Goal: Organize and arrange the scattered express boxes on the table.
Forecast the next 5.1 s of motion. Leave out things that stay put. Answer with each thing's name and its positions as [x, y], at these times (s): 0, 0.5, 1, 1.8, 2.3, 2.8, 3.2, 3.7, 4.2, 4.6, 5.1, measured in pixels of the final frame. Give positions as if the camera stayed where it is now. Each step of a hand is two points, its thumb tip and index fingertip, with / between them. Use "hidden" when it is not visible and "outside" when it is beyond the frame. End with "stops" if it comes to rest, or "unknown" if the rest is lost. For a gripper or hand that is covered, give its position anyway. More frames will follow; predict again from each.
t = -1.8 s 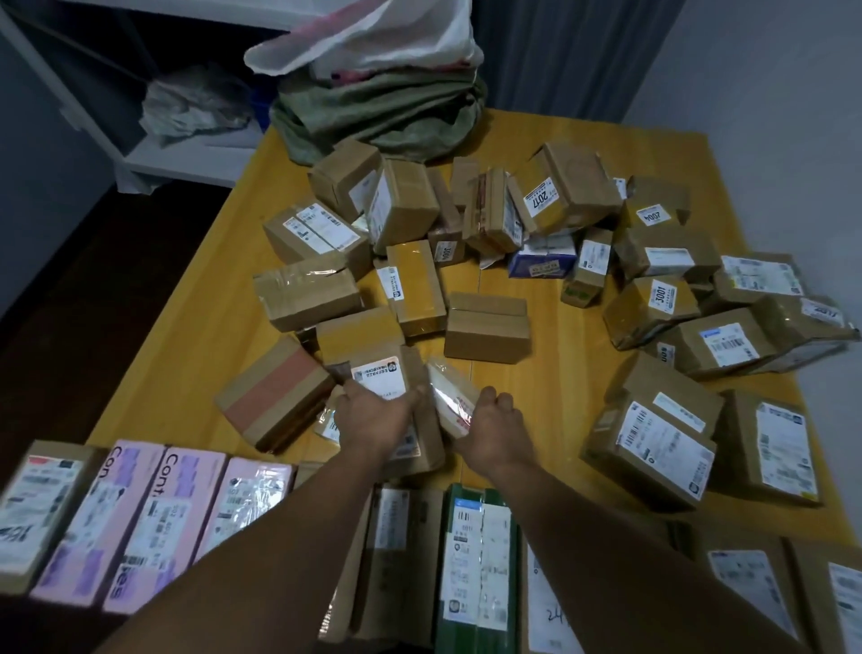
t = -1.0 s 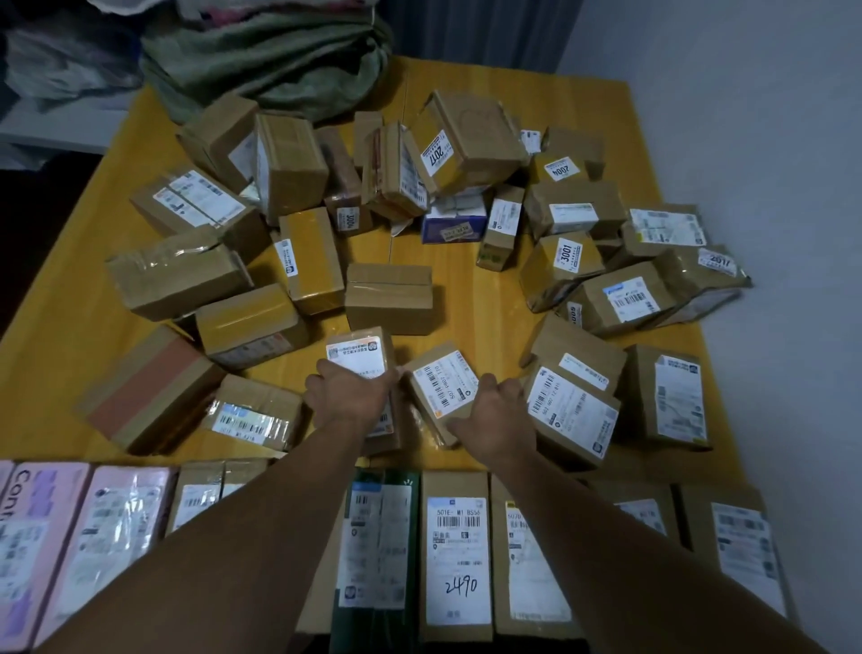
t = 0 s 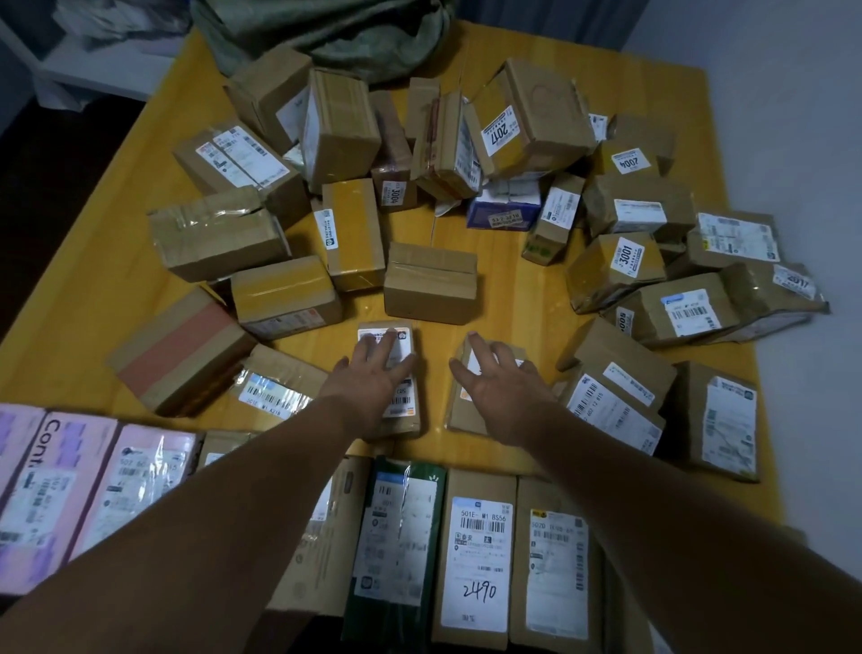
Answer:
cardboard box with orange-logo label: [389, 380] [398, 373] [405, 344] [424, 392] stops
small flat cardboard box with crosswise label: [482, 388] [482, 388] [485, 356] [487, 397] [502, 401] [498, 397] [498, 403] [487, 399] stops
cardboard box with large white label: [610, 417] [610, 417] [610, 417] [610, 417] [586, 414] [585, 403] [564, 416] stops
small narrow cardboard box with wraparound label: [620, 364] [620, 364] [620, 364] [620, 364] [620, 364] [620, 364] [628, 356] [621, 358] [614, 359] [630, 394] [631, 429]
left hand: [385, 425]/[412, 343] [381, 394]/[419, 335] [428, 363]/[374, 324] [432, 375]/[397, 346] [498, 405]/[495, 361] [510, 428]/[508, 367] [506, 419]/[505, 369] [574, 412]/[568, 349] [573, 433]/[559, 361] stops
right hand: [490, 406]/[456, 349] [506, 392]/[478, 329] [479, 378]/[510, 330] [506, 382]/[547, 370] [579, 440]/[617, 391] [558, 415]/[622, 382] [617, 393]/[629, 387] [624, 389]/[660, 364] [616, 400]/[654, 366] [652, 416]/[670, 409] [674, 459]/[659, 443]

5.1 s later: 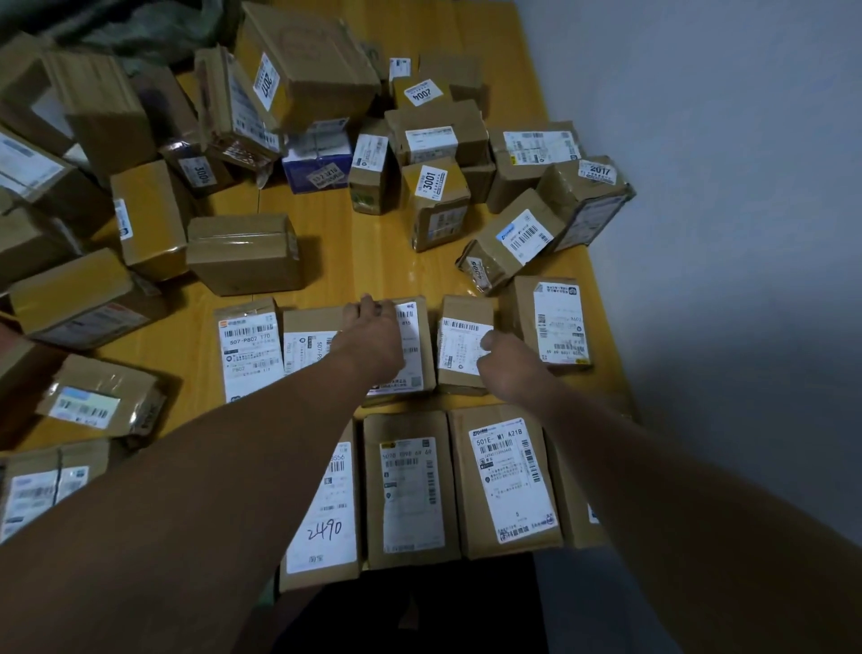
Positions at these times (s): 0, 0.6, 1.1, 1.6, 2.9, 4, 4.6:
cardboard box with yellow-corner label: [552, 324] [552, 324] [546, 322] [537, 334] [522, 351] stops
cardboard box with blue-marked barcode label: [515, 241] [515, 241] [515, 241] [515, 241] [515, 241] [497, 239] [493, 265]
left hand: [401, 360]/[383, 296] [400, 371]/[388, 310] [435, 356]/[423, 282] [452, 375]/[443, 296] [454, 377]/[439, 303] [453, 339]/[421, 287] [480, 254]/[485, 259]
right hand: [494, 358]/[487, 350] [497, 368]/[486, 373] [517, 331]/[576, 300] [545, 337]/[589, 308] [514, 313]/[556, 299] [481, 259]/[482, 191] [523, 209]/[511, 239]

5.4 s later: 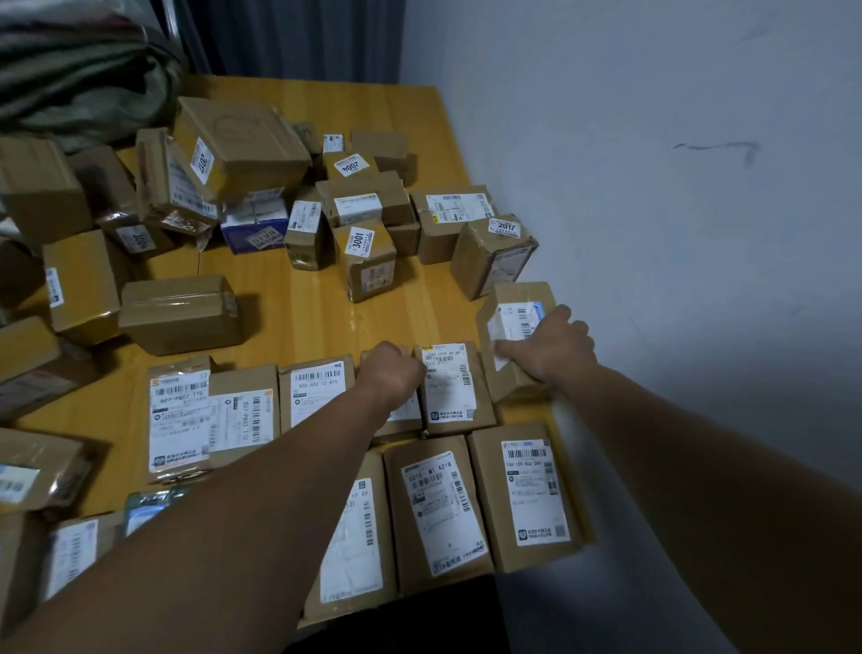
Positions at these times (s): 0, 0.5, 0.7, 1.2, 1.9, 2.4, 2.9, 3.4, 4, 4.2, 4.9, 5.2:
cardboard box with orange-logo label: [181, 418] [181, 418] [181, 418] [181, 418] [181, 418] [181, 418] [181, 418] [181, 418] [183, 417] [179, 415] [155, 410] [94, 395]
small flat cardboard box with crosswise label: [244, 414] [244, 414] [244, 414] [244, 414] [244, 414] [244, 414] [252, 411] [263, 412] [262, 417] [269, 413] stops
cardboard box with large white label: [319, 401] [319, 401] [319, 401] [320, 398] [329, 406] [332, 409] [330, 410] [333, 409] [340, 403] stops
small narrow cardboard box with wraparound label: [392, 399] [389, 380] [389, 378] [400, 391] [392, 390] stops
cardboard box with blue-marked barcode label: [520, 340] [510, 366] [511, 369] [514, 369] stops
left hand: [418, 363]/[408, 360] [435, 397]/[422, 387] [440, 399]/[429, 387] [395, 362]/[378, 353] [340, 409]/[301, 373] [309, 391]/[274, 374] [245, 412]/[216, 404] [226, 414]/[203, 416] [142, 434]/[123, 429] [144, 434]/[132, 427] [130, 438]/[138, 427] [58, 416]/[45, 407]
right hand: [490, 344]/[555, 318] [487, 389]/[539, 350] [499, 401]/[538, 358] [502, 380]/[540, 344] [439, 399]/[442, 396] [416, 395]/[416, 391] [363, 410]/[357, 408] [339, 408]/[340, 399] [233, 407]/[232, 411] [200, 428]/[195, 430] [150, 441]/[171, 416] [87, 420]/[121, 389]

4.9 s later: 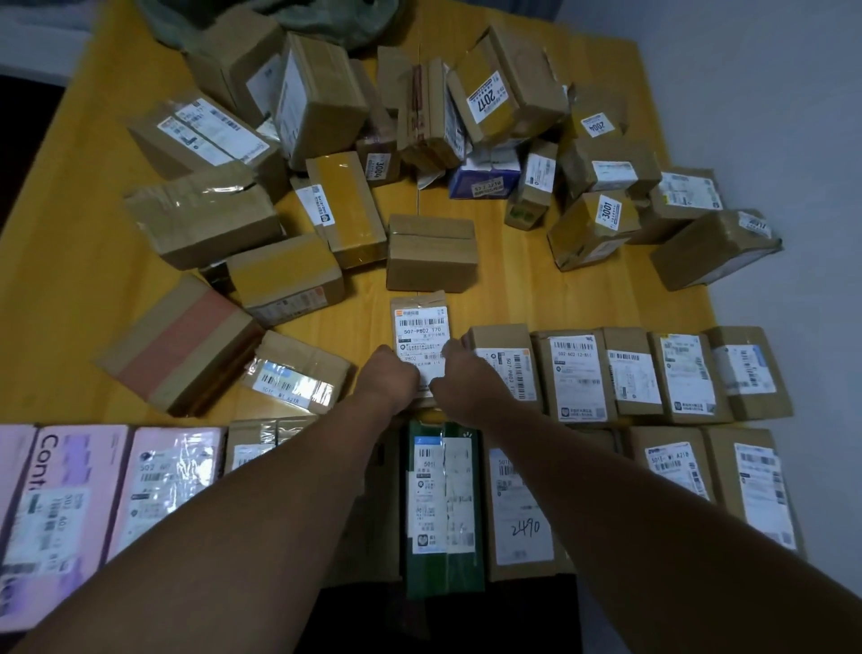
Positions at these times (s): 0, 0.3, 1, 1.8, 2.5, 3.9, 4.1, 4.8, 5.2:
cardboard box with orange-logo label: [422, 345] [403, 325] [188, 315] outside outside outside outside outside outside
cardboard box with red tape: [182, 345] [182, 345] [182, 345] [182, 345] [179, 336] outside outside [50, 347] [40, 349]
left hand: [406, 368]/[402, 358] [378, 339]/[363, 328] [164, 338]/[148, 330] outside outside outside outside outside outside
right hand: [436, 377]/[442, 355] [407, 348]/[423, 323] [210, 341]/[210, 316] outside [89, 323]/[180, 300] [27, 276]/[10, 290] outside [40, 339]/[69, 351] [38, 344]/[68, 353]

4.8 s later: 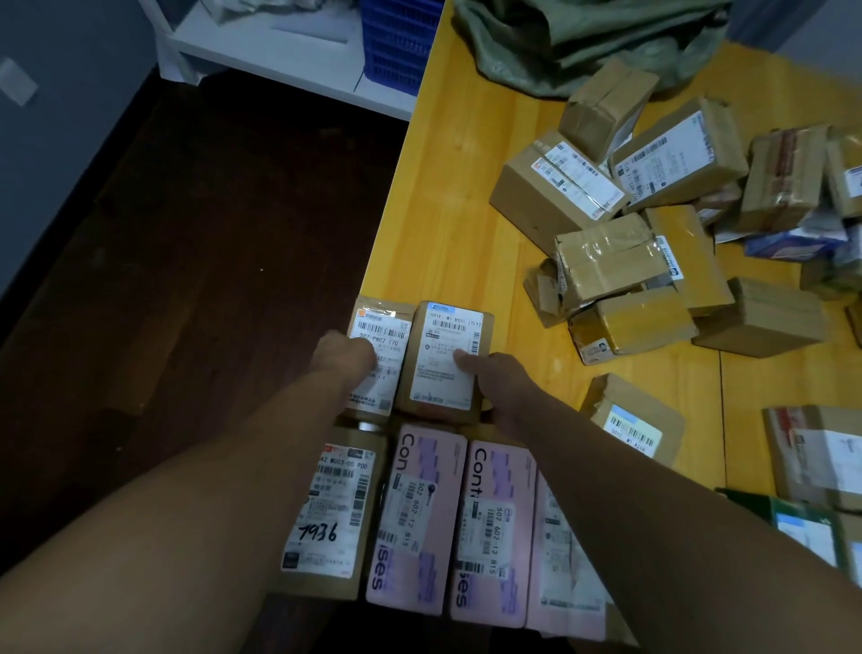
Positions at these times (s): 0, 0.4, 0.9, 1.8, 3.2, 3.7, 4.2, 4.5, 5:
cardboard box with orange-logo label: [377, 359] [375, 362] [381, 379] [364, 361] stops
yellow-taped box with red-logo label: [632, 325] [632, 325] [632, 325] [619, 324] [645, 346] [716, 369] [765, 399] [775, 423] [770, 436]
small clear-taped box with barcode label: [633, 421] [633, 421] [633, 421] [633, 421] [625, 402] [616, 405] stops
left hand: [371, 362]/[358, 352] [368, 366]/[355, 358] [378, 322]/[359, 302] [589, 349]/[569, 347] [598, 367]/[584, 337] [753, 358]/[725, 359] [794, 418]/[782, 417] [806, 447]/[789, 447] [803, 446]/[760, 415]
right hand: [453, 356]/[453, 366] [453, 360]/[454, 368] [495, 345]/[506, 359] [652, 345]/[655, 300] [664, 396]/[711, 336] [773, 395]/[781, 315] [846, 426]/[835, 436] [835, 444]/[836, 445] outside/[847, 444]

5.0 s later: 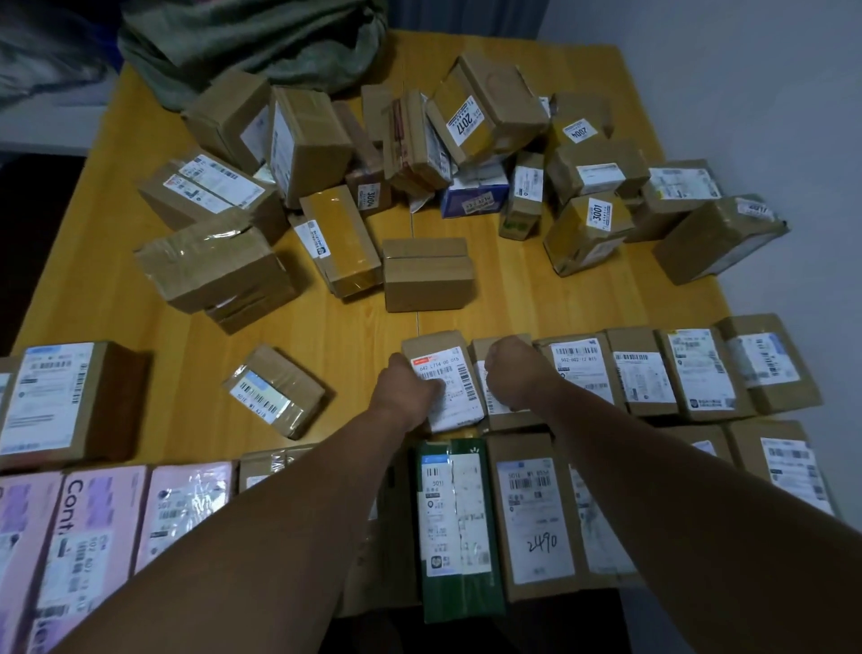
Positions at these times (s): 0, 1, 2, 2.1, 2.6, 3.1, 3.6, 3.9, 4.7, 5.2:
small clear-taped box with barcode label: [276, 391] [276, 391] [282, 387] [279, 388] [299, 374] [368, 387] [393, 398] stops
left hand: [443, 384]/[417, 365] [430, 389]/[407, 351] [243, 377]/[228, 374] [238, 383]/[232, 379] [277, 382]/[284, 374] [359, 406]/[365, 392] [383, 412]/[389, 390] [392, 403]/[381, 379] [407, 288]/[398, 271] [358, 261]/[379, 269]
right hand: [498, 367]/[496, 370] [506, 377]/[503, 373] [313, 405]/[316, 386] [293, 420]/[305, 385] [297, 403]/[337, 385] [386, 392]/[396, 396] [437, 375]/[435, 380] [438, 372]/[438, 379] [452, 279]/[477, 278] [427, 234]/[470, 264]

